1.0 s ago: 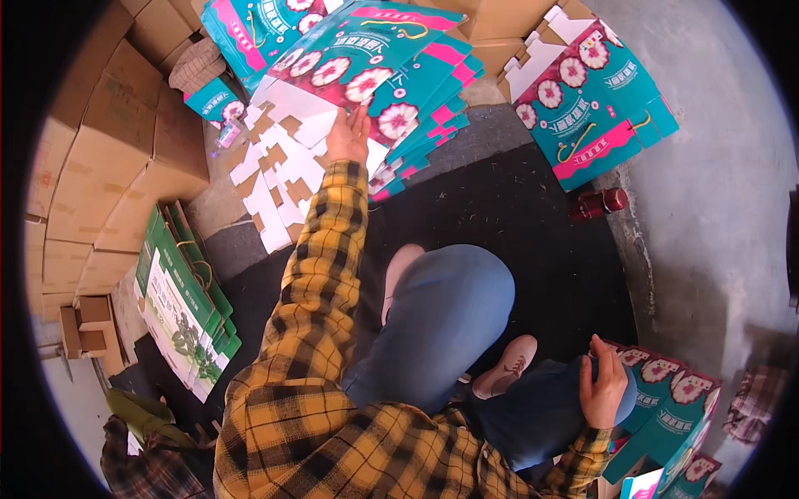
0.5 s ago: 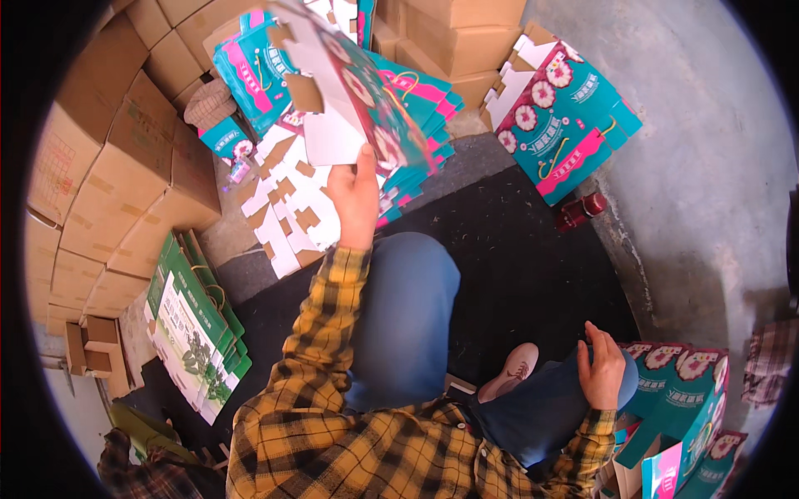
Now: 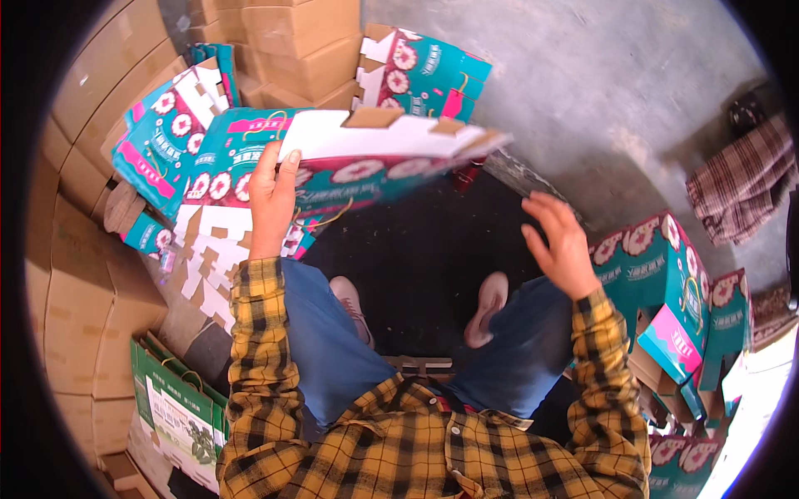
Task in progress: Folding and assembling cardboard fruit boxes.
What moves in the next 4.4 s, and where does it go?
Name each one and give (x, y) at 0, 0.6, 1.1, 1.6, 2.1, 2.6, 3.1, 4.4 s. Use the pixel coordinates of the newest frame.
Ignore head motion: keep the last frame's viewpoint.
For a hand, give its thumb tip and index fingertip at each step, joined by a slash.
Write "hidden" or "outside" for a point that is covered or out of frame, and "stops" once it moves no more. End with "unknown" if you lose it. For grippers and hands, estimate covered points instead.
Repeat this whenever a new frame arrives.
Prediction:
teal and pink cardboard fruit box: (375, 160) (432, 221) (465, 228) (478, 215) (481, 221) (476, 223) (474, 233) (437, 226)
left hand: (293, 149)/(297, 141) (398, 177)/(376, 137) (458, 232)/(440, 187) (428, 253)/(444, 221) (440, 278)/(457, 238) (440, 291)/(444, 259) (486, 300)/(486, 272) (411, 259)/(396, 234)
right hand: (527, 227)/(529, 200) (477, 204)/(473, 216) (487, 188)/(477, 199) (527, 175)/(535, 169) (515, 147)/(521, 149) (498, 184)/(508, 184) (509, 188)/(513, 189) (473, 226)/(472, 209)

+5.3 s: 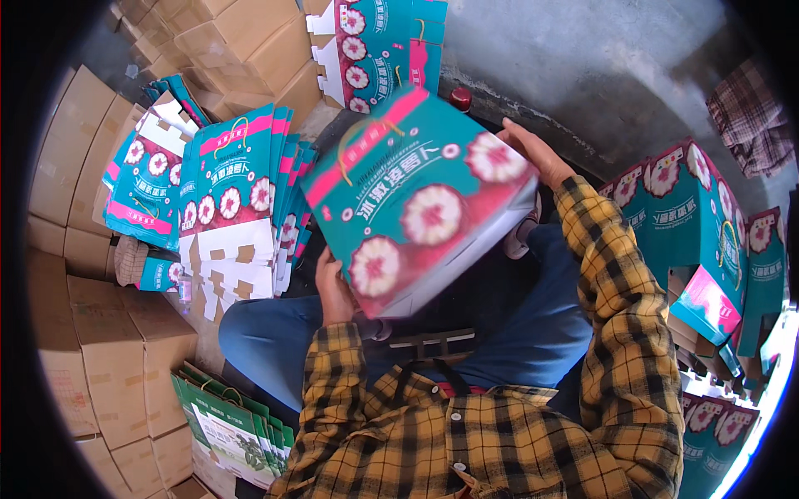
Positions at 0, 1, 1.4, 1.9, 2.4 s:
teal and pink cardboard fruit box: (418, 200) (451, 236) (446, 227) (450, 228) (452, 233)
left hand: (339, 253)/(347, 241) (383, 252)/(373, 251) (406, 257)/(390, 248) (381, 261)/(378, 258) (414, 272)/(367, 234)
right hand: (511, 119)/(497, 144) (491, 192)/(502, 184) (485, 142)/(498, 151) (498, 194)/(506, 168) (513, 158)/(533, 166)

